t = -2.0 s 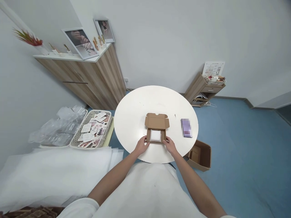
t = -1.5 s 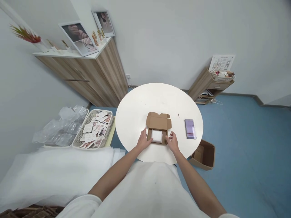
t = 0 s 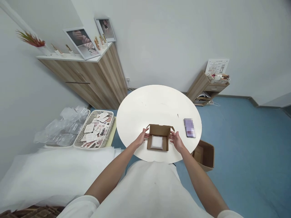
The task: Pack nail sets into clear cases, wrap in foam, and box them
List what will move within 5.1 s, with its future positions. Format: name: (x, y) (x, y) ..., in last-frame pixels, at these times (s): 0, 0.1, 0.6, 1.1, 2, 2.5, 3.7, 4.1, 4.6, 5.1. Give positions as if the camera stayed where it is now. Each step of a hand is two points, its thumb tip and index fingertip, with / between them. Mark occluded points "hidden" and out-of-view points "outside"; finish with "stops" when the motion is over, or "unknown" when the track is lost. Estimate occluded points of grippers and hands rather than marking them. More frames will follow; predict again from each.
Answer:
left hand: (144, 129)/(149, 129) (143, 130)/(149, 130) (149, 137)/(150, 133) (150, 144)/(151, 138) (149, 149)/(148, 140) (153, 151)/(150, 139) (159, 133)/(157, 128) (156, 132)/(155, 129) (157, 133)/(155, 130) (157, 141)/(155, 136)
right hand: (178, 131)/(168, 132) (179, 133)/(169, 133) (175, 139)/(168, 136) (165, 148)/(167, 138) (166, 152)/(168, 143) (168, 152)/(169, 141) (178, 130)/(175, 127) (177, 131)/(174, 130) (176, 132)/(174, 129) (176, 141)/(174, 135)

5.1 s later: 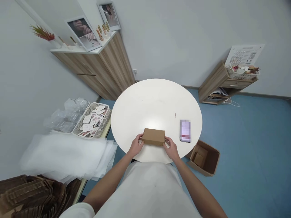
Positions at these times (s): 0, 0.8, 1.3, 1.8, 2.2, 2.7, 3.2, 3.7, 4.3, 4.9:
small brown cardboard mailer box: (154, 137) (154, 140) (150, 133) (182, 146) (193, 162) (199, 158) stops
left hand: (144, 141)/(144, 135) (141, 137)/(140, 132) (125, 128)/(125, 123) (170, 142)/(170, 131) (219, 166)/(214, 156) (228, 172)/(222, 161) (177, 155)/(175, 149) (116, 156)/(117, 150) (89, 140)/(89, 137) (97, 129)/(96, 127)
right hand: (164, 144)/(164, 137) (158, 140)/(159, 137) (141, 129)/(143, 127) (188, 154)/(194, 150) (237, 185)/(240, 183) (233, 179)/(238, 177) (190, 152)/(191, 145) (125, 157)/(125, 153) (99, 131)/(100, 128) (100, 122)/(99, 122)

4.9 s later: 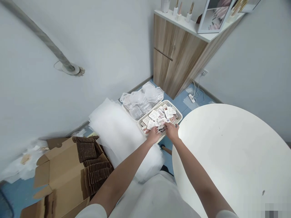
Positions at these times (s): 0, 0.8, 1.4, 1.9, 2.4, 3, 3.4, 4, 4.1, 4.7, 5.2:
white card of dark press-on nails: (161, 129) (160, 143) (199, 186) outside outside (188, 160) (183, 150) (184, 149) (185, 146) (187, 141) (187, 139)
left hand: (161, 134)/(157, 127) (156, 141)/(156, 140) (191, 178)/(190, 174) (233, 217)/(226, 204) (230, 207)/(227, 200) (183, 159)/(182, 151) (177, 150)/(179, 143) (175, 158)/(180, 153) (176, 155)/(180, 150) (180, 143)/(184, 138) (182, 143)/(186, 138)
right hand: (167, 127)/(164, 126) (165, 137)/(164, 136) (205, 193)/(206, 177) outside outside/(237, 210) (188, 165)/(189, 163) (183, 156)/(186, 151) (178, 162)/(181, 154) (178, 159)/(181, 151) (179, 152)/(182, 146) (178, 151)/(181, 144)

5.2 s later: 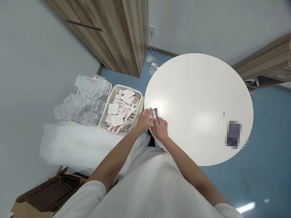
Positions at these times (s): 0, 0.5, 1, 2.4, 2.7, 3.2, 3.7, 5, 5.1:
clear hinged plastic case: hidden hidden hidden hidden hidden (73, 105) (78, 115) (212, 152) (213, 149)
left hand: (153, 118)/(154, 111) (152, 121)/(152, 115) (152, 121)/(152, 115) (92, 137)/(88, 131) (66, 126)/(65, 121) (71, 114)/(64, 107) (70, 122)/(67, 117) (214, 157)/(209, 148) (217, 153)/(212, 145)
right hand: (153, 126)/(154, 119) (155, 123)/(156, 116) (154, 122)/(155, 115) (107, 135)/(105, 129) (94, 120)/(92, 115) (78, 112)/(74, 102) (83, 118)/(81, 108) (212, 154)/(214, 148) (214, 155)/(214, 149)

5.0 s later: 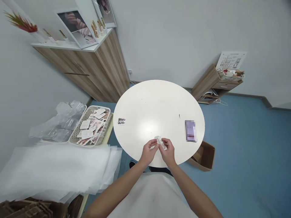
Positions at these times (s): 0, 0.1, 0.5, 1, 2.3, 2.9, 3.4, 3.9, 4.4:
left hand: (158, 145)/(157, 140) (160, 141)/(160, 138) (157, 136)/(158, 136) (159, 151)/(157, 130) (158, 150)/(157, 134) (152, 144)/(151, 140) (151, 143)/(151, 140) (152, 145)/(152, 142) (152, 148)/(153, 144)
right hand: (160, 145)/(162, 140) (161, 145)/(160, 140) (167, 140)/(169, 134) (168, 140)/(169, 138) (163, 149)/(163, 139) (167, 127)/(163, 136) (168, 134)/(167, 131) (161, 148)/(161, 142) (161, 149)/(162, 144)

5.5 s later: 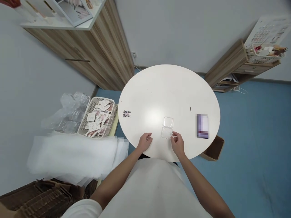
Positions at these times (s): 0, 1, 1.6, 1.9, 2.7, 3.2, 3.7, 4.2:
white card of dark press-on nails: (127, 114) (126, 114) (143, 126) (163, 135) (168, 132) (168, 133) (163, 135) (159, 141)
clear hinged plastic case: (167, 128) (167, 127) (167, 127) (167, 127) (168, 126) (168, 128) (164, 130) (160, 134)
left hand: (151, 138)/(152, 134) (126, 118)/(126, 111) (140, 131)/(141, 120) (159, 140)/(162, 129) (163, 137)/(166, 127) (163, 139)/(164, 126) (160, 134)/(158, 131) (154, 137)/(153, 135)
right hand: (172, 138)/(173, 133) (131, 119)/(132, 111) (147, 132)/(148, 120) (166, 141)/(167, 131) (170, 139)/(170, 128) (170, 139)/(171, 129) (168, 139)/(169, 130) (164, 142)/(166, 133)

